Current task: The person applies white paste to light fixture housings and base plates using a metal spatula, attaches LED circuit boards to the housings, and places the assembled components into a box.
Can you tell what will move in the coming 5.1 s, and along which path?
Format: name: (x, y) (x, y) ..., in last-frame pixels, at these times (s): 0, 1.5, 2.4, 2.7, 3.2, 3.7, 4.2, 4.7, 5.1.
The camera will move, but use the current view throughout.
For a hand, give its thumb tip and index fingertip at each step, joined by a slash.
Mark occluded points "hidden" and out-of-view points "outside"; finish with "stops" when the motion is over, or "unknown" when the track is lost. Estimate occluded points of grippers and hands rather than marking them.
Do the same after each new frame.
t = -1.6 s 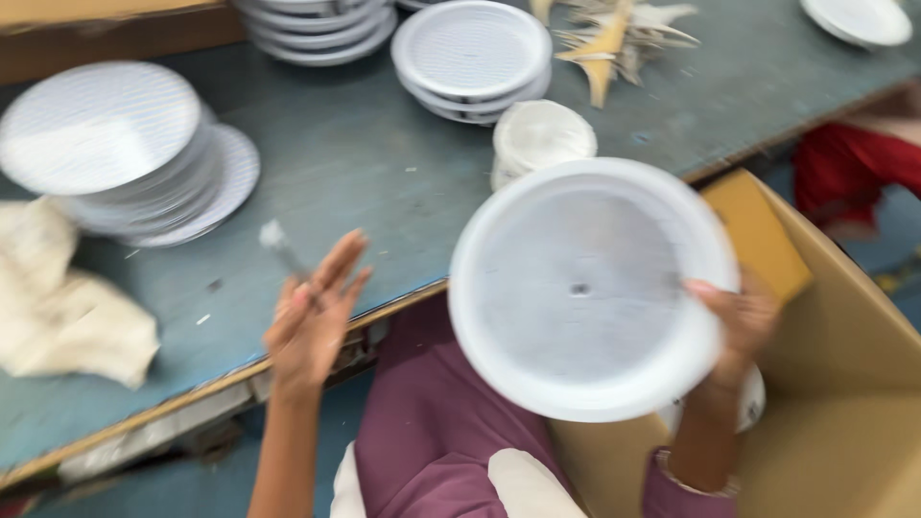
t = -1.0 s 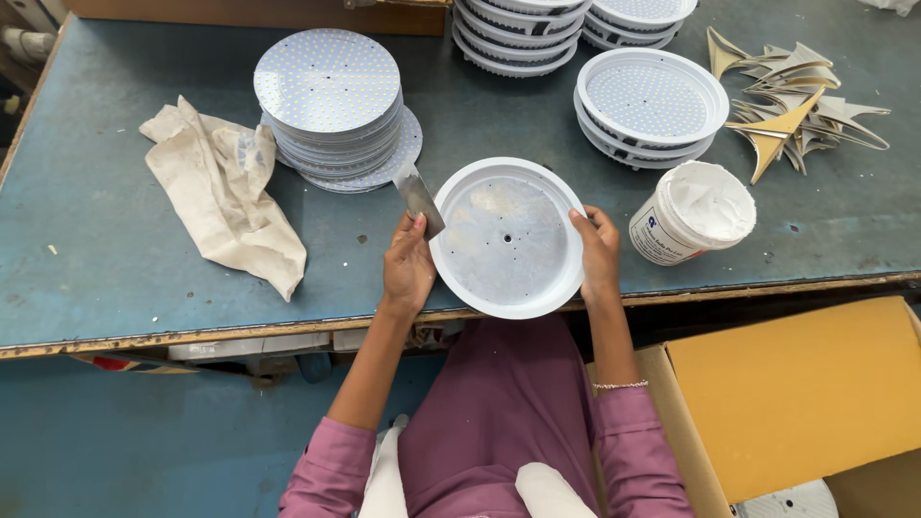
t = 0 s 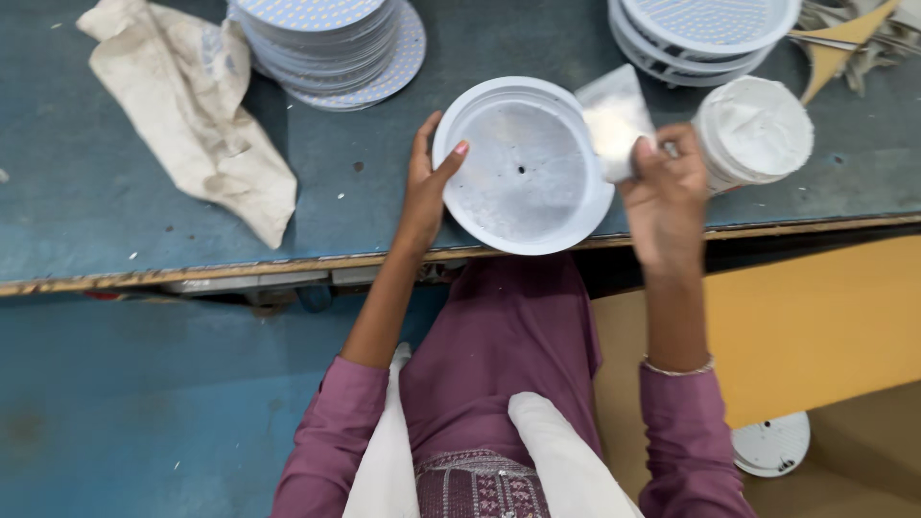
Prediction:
white round light fixture housing: (522, 167) (510, 183) (509, 181) (509, 181) (510, 183) (506, 188) stops
flat metal spatula: (616, 122) (726, 144) (739, 123) (746, 121) (759, 114) (686, 115) (532, 170) (639, 157) (730, 146)
left hand: (465, 146)/(442, 115) (449, 158)/(445, 127) (446, 157)/(439, 125) (447, 157)/(439, 128) (450, 158)/(445, 129) (452, 158)/(456, 128) (439, 146)/(455, 131) stops
right hand: (646, 146)/(659, 140) (733, 146)/(717, 134) (737, 120)/(733, 104) (744, 117)/(752, 100) (751, 117)/(770, 102) (704, 115)/(701, 95) (539, 207)/(522, 180) (648, 200)/(626, 171) (729, 140)/(721, 116)

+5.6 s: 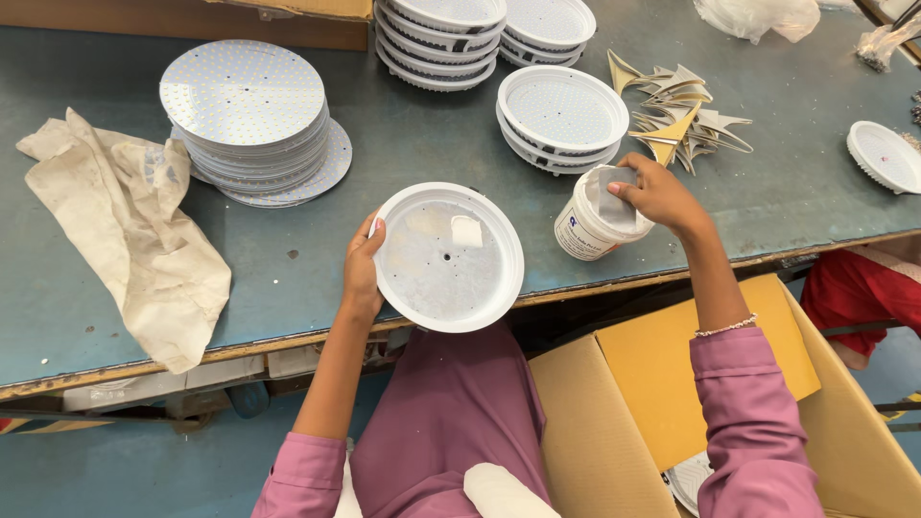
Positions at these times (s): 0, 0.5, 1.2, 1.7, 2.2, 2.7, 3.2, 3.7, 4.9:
white round light fixture housing: (448, 256) (447, 259) (448, 261) (448, 260) (462, 259) (480, 270) (473, 260) (466, 248) (484, 265)
flat metal spatula: (616, 196) (628, 188) (491, 244) (477, 261) (522, 249) (522, 219) (484, 223) (459, 279) (502, 319)
left hand: (380, 219)/(395, 206) (381, 222)/(394, 209) (386, 226)/(397, 209) (399, 217)/(408, 206) (432, 213)/(437, 184) (464, 229)/(466, 191) (456, 192)/(463, 175) (427, 172)/(447, 169) (449, 205)/(454, 185)
right hand: (609, 187)/(614, 178) (632, 177)/(641, 170) (494, 248)/(491, 226) (489, 293)/(475, 274) (526, 244)/(518, 259) (510, 215)/(504, 216) (477, 227)/(470, 202) (467, 301)/(434, 287) (499, 325)/(494, 311)

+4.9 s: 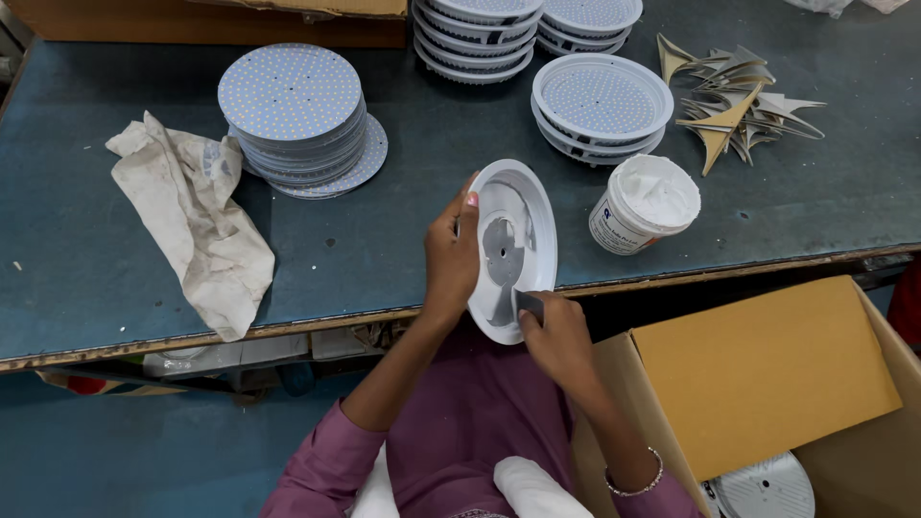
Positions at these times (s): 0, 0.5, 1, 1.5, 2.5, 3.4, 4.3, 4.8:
white round light fixture housing: (508, 252) (505, 259) stops
flat metal spatula: (528, 307) (545, 243) (511, 300) (523, 244) (512, 234) (488, 311) (510, 311) (513, 289)
left hand: (472, 194)/(480, 176) (461, 214)/(468, 194) (450, 216)/(459, 197) (451, 224)/(459, 205) (455, 239)/(461, 214) (444, 221)/(457, 204) stops
right hand: (525, 312)/(521, 299) (542, 244)/(545, 231) (527, 312)/(514, 292) (531, 252)/(530, 236) (503, 239)/(512, 238) (514, 322)/(477, 297) (525, 316)/(500, 296) (526, 304)/(503, 280)

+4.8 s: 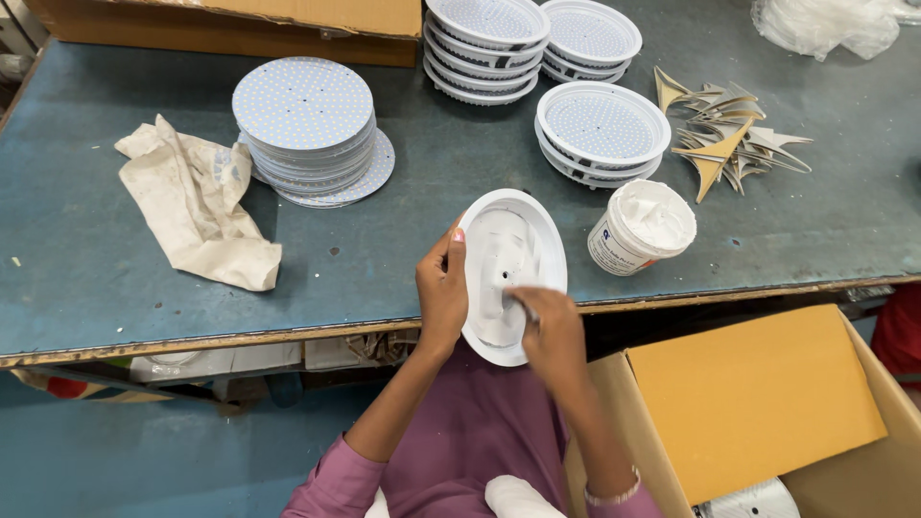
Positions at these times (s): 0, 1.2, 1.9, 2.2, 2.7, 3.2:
flat metal spatula: (518, 301) (547, 246) (542, 320) (505, 335) (475, 274) hidden
right hand: (531, 316)/(509, 291) (552, 255)/(541, 235) (539, 322)/(537, 312) (497, 335)/(498, 329) (498, 299)/(469, 268) (573, 313)/(539, 294)

